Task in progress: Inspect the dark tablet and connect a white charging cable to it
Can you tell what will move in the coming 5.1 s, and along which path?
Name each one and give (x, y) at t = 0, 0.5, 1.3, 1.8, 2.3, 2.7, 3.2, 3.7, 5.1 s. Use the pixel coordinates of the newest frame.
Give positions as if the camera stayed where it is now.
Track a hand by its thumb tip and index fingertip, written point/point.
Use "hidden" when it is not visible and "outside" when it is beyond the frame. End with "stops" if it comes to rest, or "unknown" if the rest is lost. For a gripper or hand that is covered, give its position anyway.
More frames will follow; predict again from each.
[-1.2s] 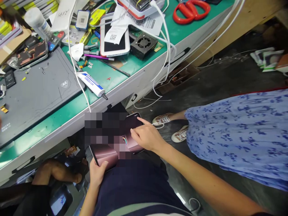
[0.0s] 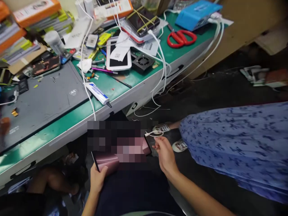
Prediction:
right hand: (155, 136)/(153, 140) (146, 138)/(142, 139) (146, 139)/(144, 140) stops

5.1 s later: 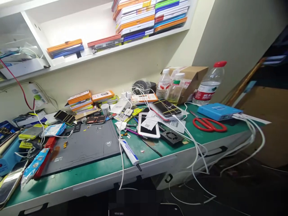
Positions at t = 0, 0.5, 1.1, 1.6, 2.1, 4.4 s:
dark tablet: hidden hidden outside outside outside (224, 163)

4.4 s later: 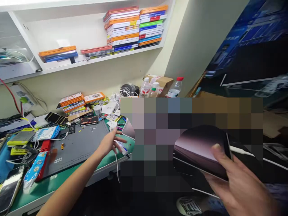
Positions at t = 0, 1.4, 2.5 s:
dark tablet: (180, 147) (123, 114) (122, 114)
white charging cable: (118, 177) (114, 171) (123, 171)
left hand: (120, 128)/(125, 136) (111, 147)/(112, 140) (120, 130)/(118, 133)
right hand: (209, 145)/(206, 141) (135, 112)/(134, 114) (140, 116)/(139, 117)

